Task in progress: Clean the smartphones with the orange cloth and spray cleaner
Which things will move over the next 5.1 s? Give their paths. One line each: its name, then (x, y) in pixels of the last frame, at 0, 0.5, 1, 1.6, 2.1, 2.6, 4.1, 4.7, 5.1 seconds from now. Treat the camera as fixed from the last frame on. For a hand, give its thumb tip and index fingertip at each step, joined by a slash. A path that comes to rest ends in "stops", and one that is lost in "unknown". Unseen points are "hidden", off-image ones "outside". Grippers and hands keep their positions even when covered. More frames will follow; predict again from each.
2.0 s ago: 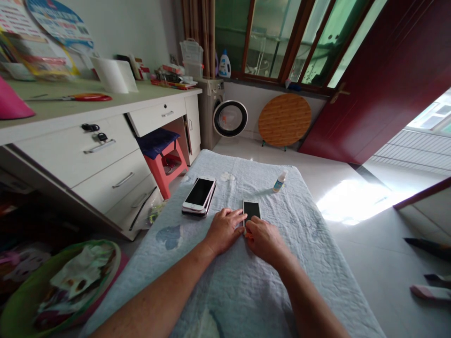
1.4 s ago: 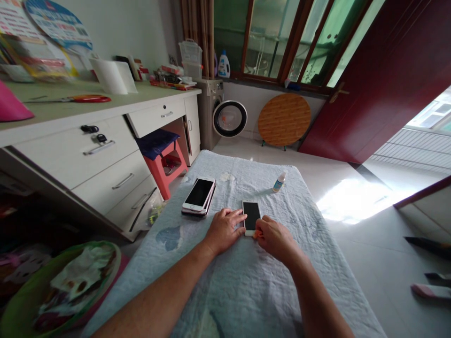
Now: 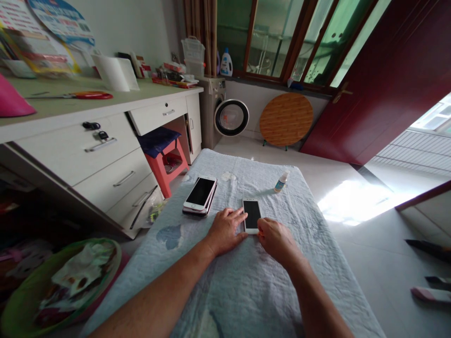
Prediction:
white smartphone: (252, 216) (252, 215) (252, 216) (252, 215) (253, 215) (253, 215) (257, 217) (260, 210) (253, 212)
small orange cloth: (261, 236) (248, 236) (259, 234) (258, 235) (257, 235) (268, 228) (279, 241) (270, 224) (259, 225)
right hand: (263, 232)/(261, 234) (247, 231)/(246, 233) (260, 232)/(259, 233) (250, 231)/(248, 234) (258, 232)/(256, 233) (270, 231)/(266, 226) (265, 222)/(267, 228) (259, 221)/(265, 228) (248, 224)/(254, 228)

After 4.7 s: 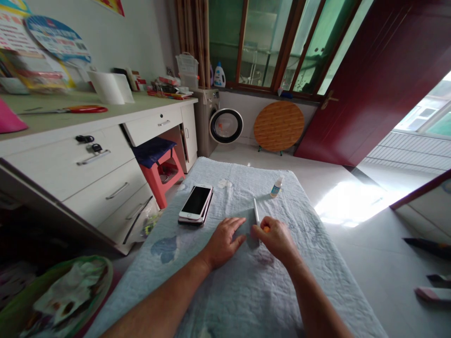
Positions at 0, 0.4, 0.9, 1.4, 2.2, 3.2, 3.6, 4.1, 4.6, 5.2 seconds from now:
white smartphone: (256, 216) (250, 219) (251, 226) stops
small orange cloth: (267, 230) (257, 232) (266, 240) (259, 219) (257, 225) (254, 216) (250, 217) (248, 218) (248, 215) (253, 214)
left hand: (245, 237)/(248, 220) (244, 239)/(248, 222) (248, 247)/(248, 223) (247, 247)/(247, 226) (244, 248)/(247, 227) (246, 248)/(248, 230) stops
right hand: (256, 227)/(262, 235) (245, 231)/(251, 235) (257, 221)/(257, 225) (263, 224)/(258, 220) (260, 229)/(254, 226) (257, 216)/(254, 214) (250, 220)/(246, 221) (249, 219)/(244, 221) (248, 221)/(240, 218) (250, 217)/(242, 213)

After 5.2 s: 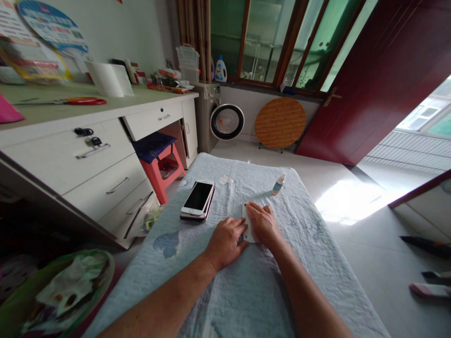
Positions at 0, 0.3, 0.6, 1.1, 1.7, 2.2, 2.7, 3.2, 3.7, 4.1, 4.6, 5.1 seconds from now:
small orange cloth: (255, 210) (257, 210) (259, 213) (261, 225) (262, 213) (261, 219) (255, 221) (256, 210) (250, 208) (245, 207) (251, 208) (244, 210)
right hand: (252, 213)/(244, 209) (258, 212)/(251, 209) (259, 213)/(252, 211) (262, 226)/(258, 229) (261, 213)/(255, 212) (261, 219)/(257, 223) (259, 224)/(250, 224) (257, 214)/(251, 214) (248, 216)/(241, 211) (247, 217)/(240, 212) (251, 217)/(244, 211) (245, 219)/(238, 213)

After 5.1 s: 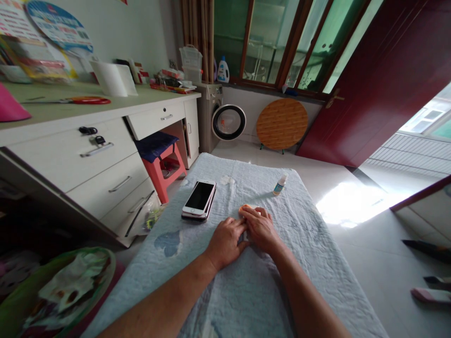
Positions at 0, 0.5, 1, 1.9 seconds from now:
small orange cloth: (245, 210) (254, 206) (260, 214) (255, 207)
right hand: (246, 220)/(238, 213) (255, 217)/(249, 210) (261, 218)/(255, 218) (256, 215)/(250, 212)

